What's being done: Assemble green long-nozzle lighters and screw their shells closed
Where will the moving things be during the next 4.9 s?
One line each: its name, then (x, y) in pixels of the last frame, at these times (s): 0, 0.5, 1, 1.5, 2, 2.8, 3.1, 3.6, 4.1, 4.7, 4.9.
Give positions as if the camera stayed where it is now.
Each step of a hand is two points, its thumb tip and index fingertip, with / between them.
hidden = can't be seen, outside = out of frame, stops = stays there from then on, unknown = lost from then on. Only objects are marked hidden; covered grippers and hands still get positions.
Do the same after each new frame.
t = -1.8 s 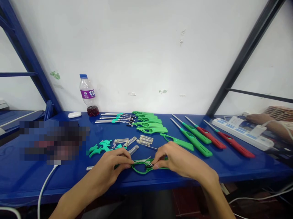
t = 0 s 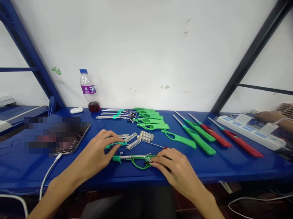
teal plastic trigger: hidden hidden (112, 146) (112, 143) (123, 151) (139, 159) (145, 161) stops
left hand: (122, 145)/(125, 144) (123, 141)/(124, 144) (121, 145)/(122, 144) (120, 139)/(120, 140) (131, 151)/(132, 149) (131, 153)/(136, 157) (138, 155)/(144, 158) (135, 154)/(145, 156) (135, 154)/(144, 155) (144, 162)/(145, 160) (143, 163)/(145, 159)
right hand: (154, 162)/(150, 163) (154, 162)/(150, 163) (151, 164)/(151, 162) (152, 161)/(151, 163) (152, 162)/(152, 164) (151, 162)/(151, 164) (151, 162)/(152, 164) (152, 164)/(154, 165) (154, 162)/(152, 164) (155, 163)/(154, 167) (155, 162)/(156, 167)

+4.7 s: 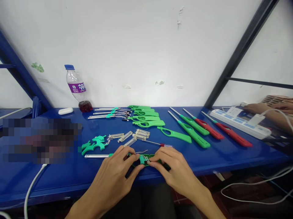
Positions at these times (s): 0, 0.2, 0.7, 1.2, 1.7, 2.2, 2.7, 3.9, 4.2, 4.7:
left hand: (140, 162)/(141, 159) (139, 163)/(141, 158) (139, 161)/(142, 158) (140, 162)/(142, 157) (138, 162)/(140, 157) (140, 164)/(142, 157) (140, 162)/(141, 160) (118, 157)/(133, 157) (119, 157)/(133, 161) (121, 158)/(133, 159)
right hand: (151, 161)/(151, 165) (151, 160)/(152, 165) (151, 161)/(152, 163) (153, 157)/(153, 163) (153, 157)/(153, 164) (150, 162)/(152, 166) (152, 165)/(153, 171) (152, 165)/(148, 159) (151, 165)/(148, 160) (152, 164)/(151, 162)

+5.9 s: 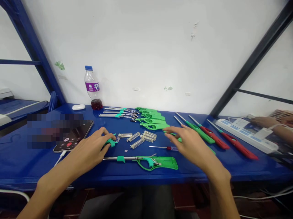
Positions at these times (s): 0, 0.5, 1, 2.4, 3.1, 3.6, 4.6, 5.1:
open green lighter body with metal nozzle: (145, 162) (145, 162) (145, 162) (145, 162) (145, 162) (145, 162) (153, 163) (154, 164)
clear plastic gas tank: (137, 144) (135, 147) (139, 144) (142, 144) (139, 146) (173, 147) (167, 156) (167, 158)
small metal valve clip: (126, 151) (126, 151) hidden (134, 143) (133, 146) (164, 143) hidden hidden
left hand: (110, 141)/(114, 141) (123, 146)/(126, 150) (127, 148)/(127, 153) (136, 140)/(130, 145) (132, 144)/(116, 152) (151, 150)/(154, 153) (153, 153)/(158, 152) (154, 157)/(160, 157)
right hand: (166, 134)/(162, 131) (138, 147)/(132, 148) (143, 144)/(137, 144) (142, 145)/(136, 145) (143, 148)/(134, 149) (171, 149)/(164, 143) (167, 156)/(160, 153) (167, 157)/(159, 154)

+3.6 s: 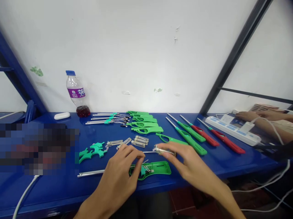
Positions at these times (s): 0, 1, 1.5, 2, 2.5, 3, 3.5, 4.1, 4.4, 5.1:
open green lighter body with metal nozzle: (140, 171) (144, 171) (145, 173) stops
clear plastic gas tank: (165, 151) (159, 161) (159, 163) (158, 165) (158, 164) (157, 164) (158, 164) (156, 164) (157, 165) (161, 162)
left hand: (141, 157)/(145, 161) (144, 160)/(150, 159) (145, 164)/(152, 164) (146, 165)/(153, 165) (145, 165)/(152, 164) (145, 166)/(153, 165) (147, 166)/(151, 168) (146, 164)/(148, 167) (147, 166)/(149, 170) (139, 165)/(148, 160)
right hand: (162, 154)/(155, 147) (158, 162)/(151, 159) (158, 163)/(151, 160) (158, 166)/(150, 162) (159, 165)/(151, 161) (158, 167)/(150, 162) (159, 168)/(151, 163) (161, 166)/(152, 163) (161, 168)/(151, 164) (164, 162)/(156, 159)

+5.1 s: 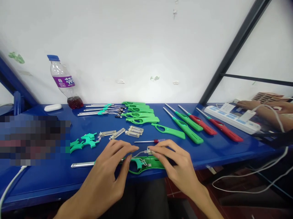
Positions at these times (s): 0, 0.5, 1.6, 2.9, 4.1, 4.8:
clear plastic gas tank: (155, 151) (155, 155) (154, 155) (158, 159) stops
left hand: (130, 155)/(140, 150) (120, 158)/(130, 160) (120, 158)/(129, 165) (135, 167)/(144, 166) (137, 164)/(152, 162) (138, 164)/(149, 167)
right hand: (157, 152)/(148, 149) (156, 151)/(150, 152) (156, 152)/(149, 155) (153, 162)/(146, 157) (153, 161)/(145, 157) (153, 160)/(144, 160)

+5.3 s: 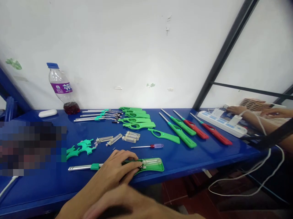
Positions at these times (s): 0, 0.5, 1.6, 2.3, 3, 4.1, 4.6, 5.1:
open green lighter body with metal nozzle: (135, 166) (136, 164) (128, 168) stops
green lighter shell cover half: (166, 136) (166, 136) hidden (170, 145) (166, 141) (170, 145) stops
left hand: (135, 168)/(145, 168) (133, 167)/(145, 165) (90, 139)/(104, 135) (110, 145)/(114, 148) (103, 142)/(107, 143) (104, 145)/(108, 149) (103, 139)/(108, 140) (100, 138)/(109, 139)

